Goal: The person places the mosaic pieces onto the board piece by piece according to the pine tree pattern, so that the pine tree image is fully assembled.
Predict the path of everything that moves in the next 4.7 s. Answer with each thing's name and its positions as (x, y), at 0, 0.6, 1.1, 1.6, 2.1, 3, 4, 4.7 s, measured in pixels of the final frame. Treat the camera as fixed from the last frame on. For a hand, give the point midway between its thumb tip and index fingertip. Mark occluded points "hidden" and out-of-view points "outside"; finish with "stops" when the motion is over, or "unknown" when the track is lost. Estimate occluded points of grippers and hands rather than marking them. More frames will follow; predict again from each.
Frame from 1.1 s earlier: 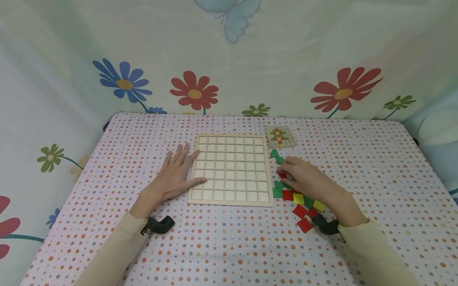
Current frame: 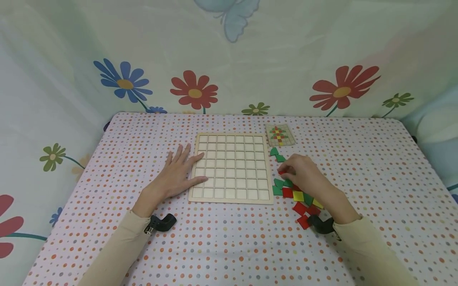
red triangle tile: (281, 172) (282, 171) (278, 167) (247, 145) (232, 137) stops
right hand: (290, 175) (291, 174) (288, 168) (259, 146) (243, 137) (238, 138) (245, 145) (283, 179)

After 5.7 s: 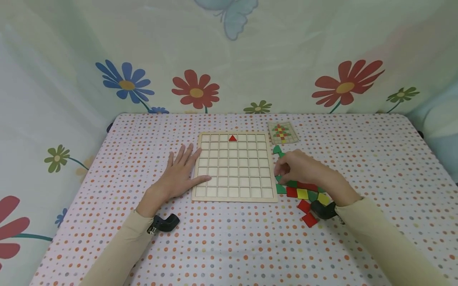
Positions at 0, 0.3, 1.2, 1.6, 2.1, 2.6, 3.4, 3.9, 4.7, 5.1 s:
green quarter-circle tile: (279, 179) (278, 178) (272, 168) (242, 151) (224, 145) stops
right hand: (288, 182) (287, 182) (279, 172) (252, 151) (234, 143) (233, 144) (232, 145) (240, 144) (304, 167) (303, 163)

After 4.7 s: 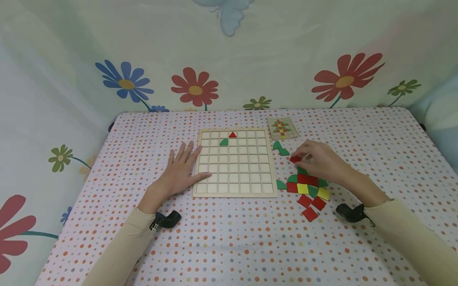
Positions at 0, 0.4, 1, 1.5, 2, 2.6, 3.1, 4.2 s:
red square tile: (296, 159) (295, 157) (295, 157) (294, 158) (268, 144) (234, 140) stops
right hand: (303, 162) (303, 158) (303, 159) (303, 160) (277, 146) (244, 139) (241, 140) (240, 142)

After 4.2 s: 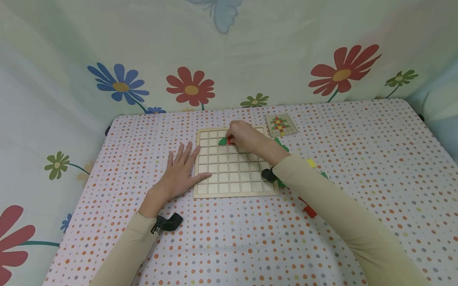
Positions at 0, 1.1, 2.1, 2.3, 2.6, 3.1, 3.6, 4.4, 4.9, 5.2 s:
green quarter-circle tile: (281, 184) (281, 184) (281, 184) (280, 180) (281, 179) (281, 179) (264, 156) (241, 139) stops
right hand: (239, 141) (267, 171) (286, 182) (287, 183) (286, 182) (288, 181) (272, 154) (248, 137) stops

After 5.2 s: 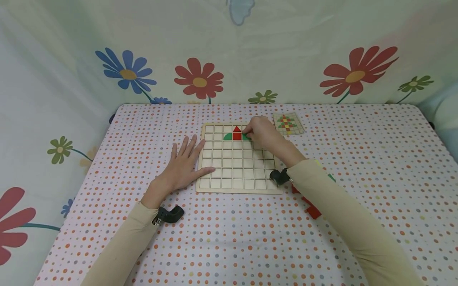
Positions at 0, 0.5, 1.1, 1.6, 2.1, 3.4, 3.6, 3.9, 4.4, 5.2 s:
green quarter-circle tile: (290, 148) (290, 148) (290, 148) (289, 147) (286, 145) (265, 145) (247, 142) (227, 143) (217, 145) (218, 146)
right hand: (254, 134) (256, 135) (289, 131) (298, 146) (296, 148) (274, 146) (258, 143) (238, 143) (227, 144) (226, 144)

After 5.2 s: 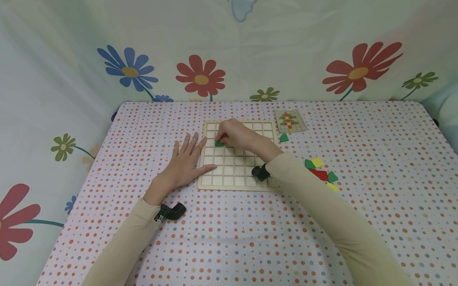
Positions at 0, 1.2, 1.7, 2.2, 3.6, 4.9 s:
red square tile: (299, 186) (299, 186) (299, 186) (299, 186) (294, 184) (229, 142)
right hand: (228, 142) (239, 149) (288, 179) (302, 191) (301, 188) (237, 141)

